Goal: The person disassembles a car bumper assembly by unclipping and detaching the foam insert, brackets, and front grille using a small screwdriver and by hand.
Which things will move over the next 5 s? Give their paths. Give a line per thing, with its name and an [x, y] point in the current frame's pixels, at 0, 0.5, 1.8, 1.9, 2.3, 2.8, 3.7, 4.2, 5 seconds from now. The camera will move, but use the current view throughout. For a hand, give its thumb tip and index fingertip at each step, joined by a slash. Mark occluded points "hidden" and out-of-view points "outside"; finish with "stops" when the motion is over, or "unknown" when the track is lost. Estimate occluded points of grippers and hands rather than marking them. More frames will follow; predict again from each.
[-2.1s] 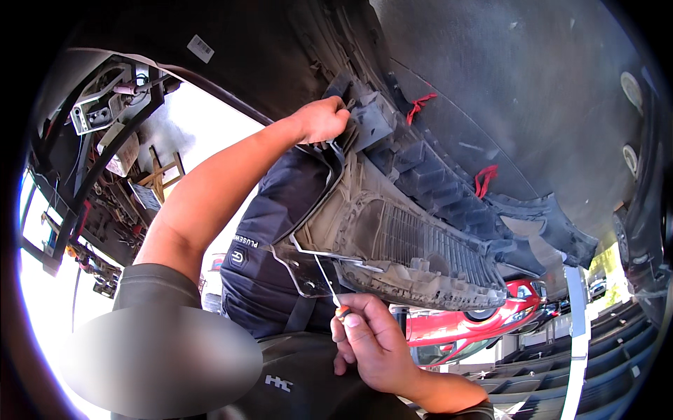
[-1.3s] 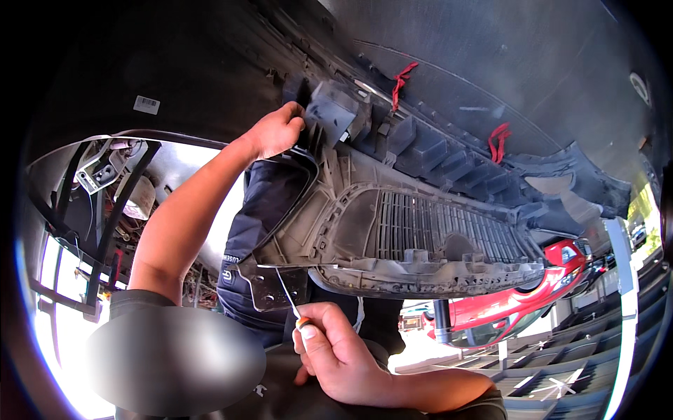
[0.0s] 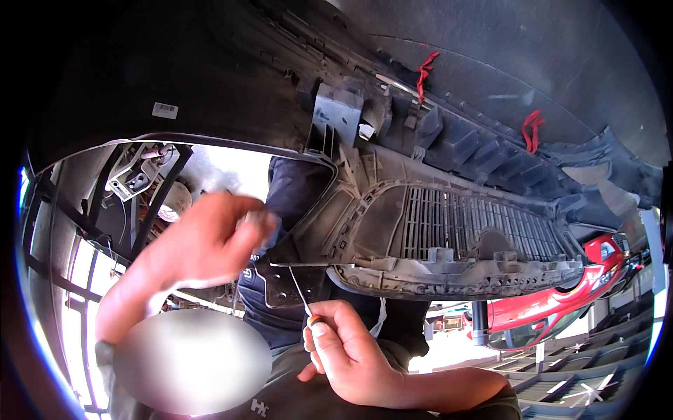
orange and black screwdriver: [313, 319] [307, 318] [409, 278] [432, 263] [318, 221] [302, 238] [329, 245] [317, 231] [377, 187]
black car bumper assembly with grille: [410, 171] [414, 170] [413, 163] [415, 168] [408, 184] [392, 186] [375, 190] [385, 201] [400, 174]
left hand: [268, 215]/[256, 231] [251, 247]/[263, 273] [295, 289]/[281, 268] [286, 284]/[279, 267] [274, 277]/[276, 258] [286, 277]/[278, 253] [294, 303]/[277, 275] [282, 299]/[290, 264] [259, 272]/[264, 276]
right hand: [310, 331]/[303, 316] [302, 331]/[298, 320] [412, 289]/[398, 279] [421, 277]/[422, 270] [308, 263]/[313, 236] [296, 262]/[313, 244] [303, 261]/[330, 246] [297, 254]/[332, 243] [370, 213]/[363, 180]

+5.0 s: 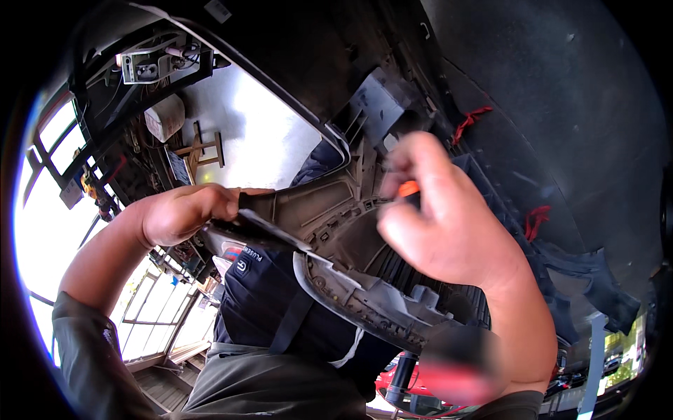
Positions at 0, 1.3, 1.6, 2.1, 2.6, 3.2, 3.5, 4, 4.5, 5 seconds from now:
orange and black screwdriver: [408, 189] [376, 225] [375, 203] [326, 180] [324, 182] [326, 178] [354, 180] [400, 234] [398, 239] [396, 244]
black car bumper assembly with grille: [426, 194] [415, 169] [411, 168] [415, 177] [411, 172] [411, 176] [419, 179] [427, 198] [423, 197] [422, 193]
left hand: [217, 215]/[218, 225] [230, 241]/[252, 255] [244, 233]/[262, 252] [231, 245]/[258, 250] [227, 241]/[246, 245] [225, 239]/[246, 232] [238, 231]/[254, 220] [230, 230]/[247, 224] [229, 229]/[247, 230] [237, 235]/[259, 232]
right hand: [388, 212]/[394, 175] [387, 230]/[377, 218] [360, 213]/[357, 196] [325, 191]/[326, 191] [324, 193]/[331, 193] [317, 191]/[329, 191] [341, 191]/[347, 191] [408, 244]/[408, 225] [409, 247]/[397, 233] [406, 255]/[392, 240]

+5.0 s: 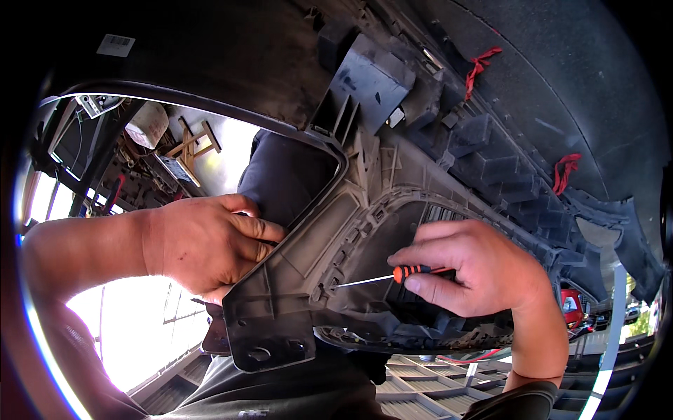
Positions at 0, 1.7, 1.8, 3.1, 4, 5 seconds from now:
orange and black screwdriver: [405, 274] [378, 339] [376, 340] [359, 314] [360, 301] [409, 328]
left hand: [236, 281]/[257, 268] [242, 282]/[242, 265] [243, 282]/[242, 265] [248, 294]/[251, 284] [245, 292]/[253, 273] [229, 289]/[248, 276]
right hand: [416, 287]/[401, 268] [380, 362]/[379, 328] [379, 361]/[380, 331] [357, 330]/[358, 310] [349, 329]/[350, 315] [388, 343]/[393, 328]

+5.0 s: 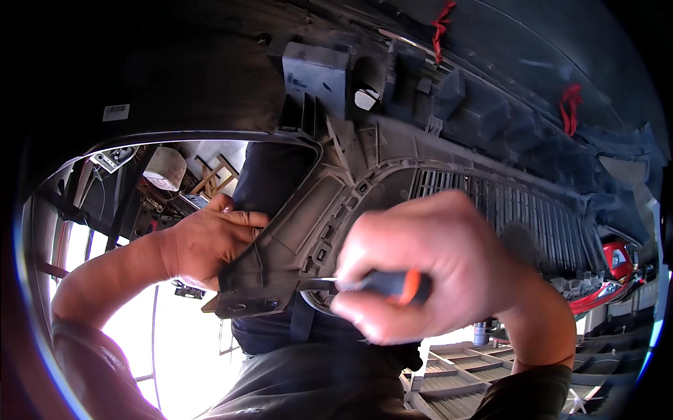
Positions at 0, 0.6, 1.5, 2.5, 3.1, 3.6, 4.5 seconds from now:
orange and black screwdriver: [373, 283] [375, 245] [320, 293] [343, 293] [361, 206] [352, 203] [353, 210]
black car bumper assembly with grille: [424, 153] [424, 152] [408, 151] [386, 149] [423, 153] [423, 152] [416, 150]
left hand: [239, 284]/[256, 271] [247, 287]/[258, 268] [255, 278]/[257, 267] [264, 276]/[272, 265] [255, 280]/[258, 266] [252, 281]/[254, 271] [258, 276]/[253, 267]
right hand: [351, 301]/[355, 284] [385, 261]/[377, 245] [345, 322]/[343, 317] [355, 307]/[340, 285] [370, 206]/[366, 199] [358, 205]/[357, 199] [356, 200]/[355, 200]

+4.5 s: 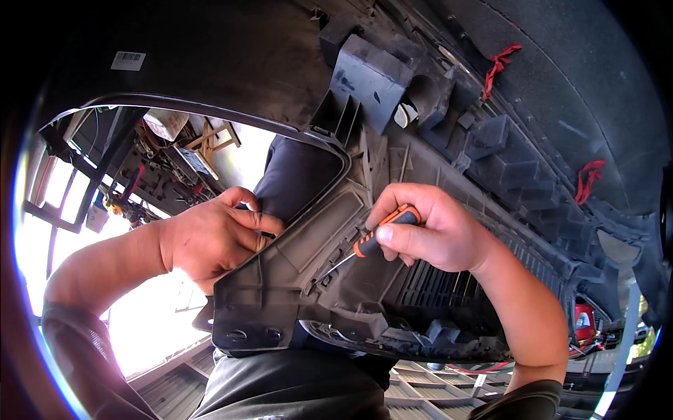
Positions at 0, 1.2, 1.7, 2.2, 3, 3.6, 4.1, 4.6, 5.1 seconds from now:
orange and black screwdriver: [371, 241] [385, 319] [381, 314] [340, 308] [335, 286] [285, 224] [261, 223] [263, 207] [367, 373]
left hand: [247, 282]/[242, 269] [244, 281]/[237, 268] [249, 288]/[234, 271] [239, 275]/[233, 270] [237, 284]/[251, 264] [228, 280]/[236, 258] [230, 271]/[245, 245] [233, 273]/[244, 255] [234, 273]/[263, 256]
right hand: [379, 234]/[375, 230] [390, 339]/[390, 315] [382, 333]/[363, 302] [348, 331]/[370, 323] [285, 305]/[327, 299] [252, 232]/[290, 233] [235, 233]/[273, 227] [235, 200]/[275, 213] [346, 373]/[363, 364]

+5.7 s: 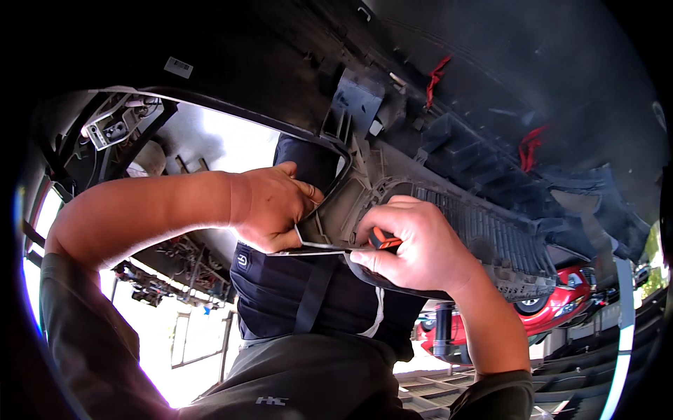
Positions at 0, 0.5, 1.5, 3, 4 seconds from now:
orange and black screwdriver: [383, 240] [428, 225] [303, 259] [326, 283] [369, 307]
black car bumper assembly with grille: [412, 176] [400, 190] [351, 213] [369, 177] [373, 189]
left hand: [296, 241]/[285, 229] [306, 214]/[291, 214] [333, 194]/[335, 184] [356, 197]/[341, 194] [351, 203]/[335, 198]
right hand: [363, 260]/[374, 243] [390, 236]/[422, 229] [290, 248]/[274, 214] [322, 264]/[307, 261] [364, 301]/[358, 301]

